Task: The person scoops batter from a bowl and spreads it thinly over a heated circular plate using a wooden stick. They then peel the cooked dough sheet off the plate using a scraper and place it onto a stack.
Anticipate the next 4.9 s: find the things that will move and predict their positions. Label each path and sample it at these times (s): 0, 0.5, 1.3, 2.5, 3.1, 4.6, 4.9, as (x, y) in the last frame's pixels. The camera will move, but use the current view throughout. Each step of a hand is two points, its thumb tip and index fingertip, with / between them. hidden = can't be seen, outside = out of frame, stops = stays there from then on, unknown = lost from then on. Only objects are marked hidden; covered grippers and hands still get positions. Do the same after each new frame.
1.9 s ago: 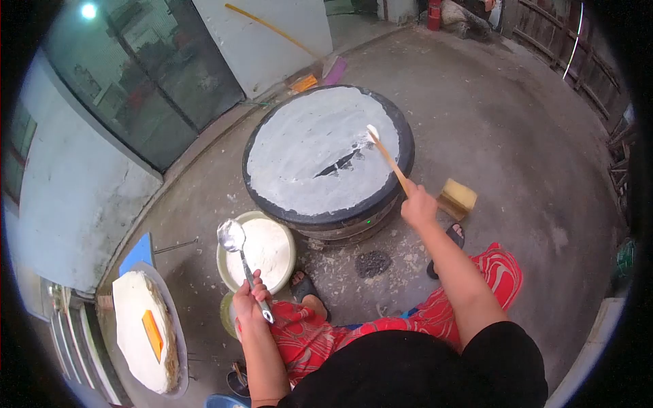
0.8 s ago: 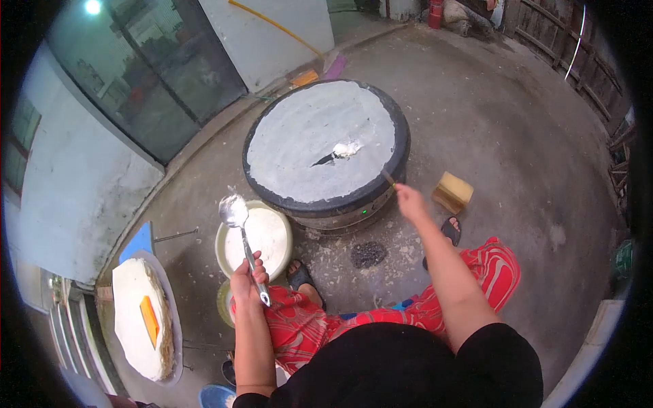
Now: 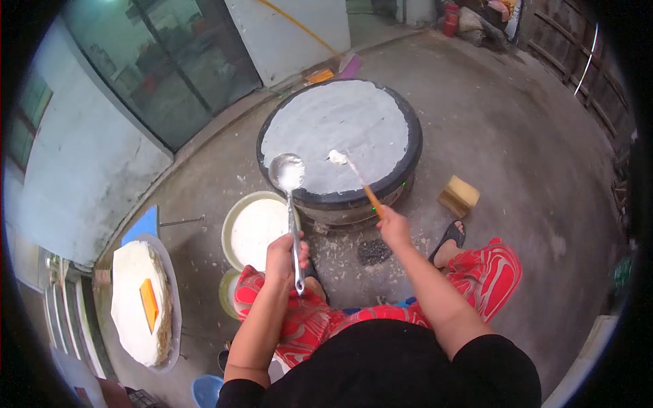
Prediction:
metal ladle: (293, 220) (315, 194) (226, 245) (259, 254) stops
wooden spreading stick: (366, 190) (342, 196) (408, 180) (346, 153) (332, 134) (297, 128) (322, 131)
left hand: (291, 235)/(301, 235) (317, 202)/(325, 209) (221, 251)/(233, 249) (266, 179)/(271, 173) (295, 183)/(304, 181) stops
right hand: (387, 213)/(384, 205) (362, 219)/(359, 209) (406, 205)/(404, 199) (365, 176)/(363, 164) (343, 142)/(338, 139) (317, 146)/(315, 143) (340, 150)/(337, 145)

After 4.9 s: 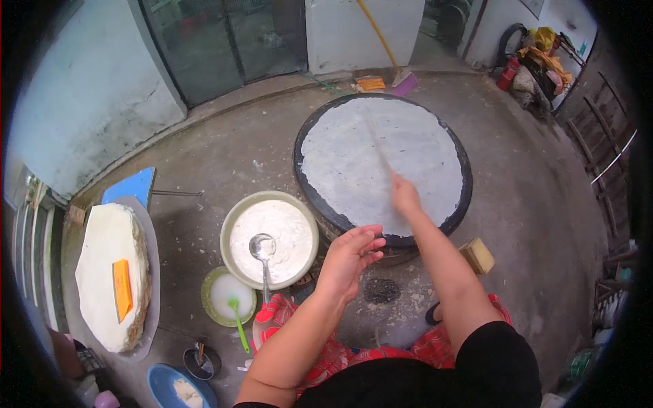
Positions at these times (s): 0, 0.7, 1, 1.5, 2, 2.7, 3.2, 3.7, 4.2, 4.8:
wooden spreading stick: (382, 155) (366, 131) (366, 147) (419, 191) (417, 174) (403, 195) (397, 169) (316, 237) (308, 243) (311, 249)
left hand: (371, 233)/(379, 229) (371, 234)/(379, 230) (373, 232)/(381, 228) (379, 239)/(387, 236) (378, 238)/(386, 234) (377, 242)/(385, 238) (373, 241)/(381, 236) (383, 246)/(390, 240) (350, 236)/(360, 226) (132, 287)/(120, 293)
right hand: (394, 184)/(391, 176) (372, 155)/(373, 156) (379, 169)/(375, 163) (432, 218)/(428, 206) (431, 217)/(431, 204) (420, 226)/(413, 215) (410, 202)/(407, 192) (341, 274)/(339, 257) (337, 273)/(332, 264) (370, 307)/(369, 299)

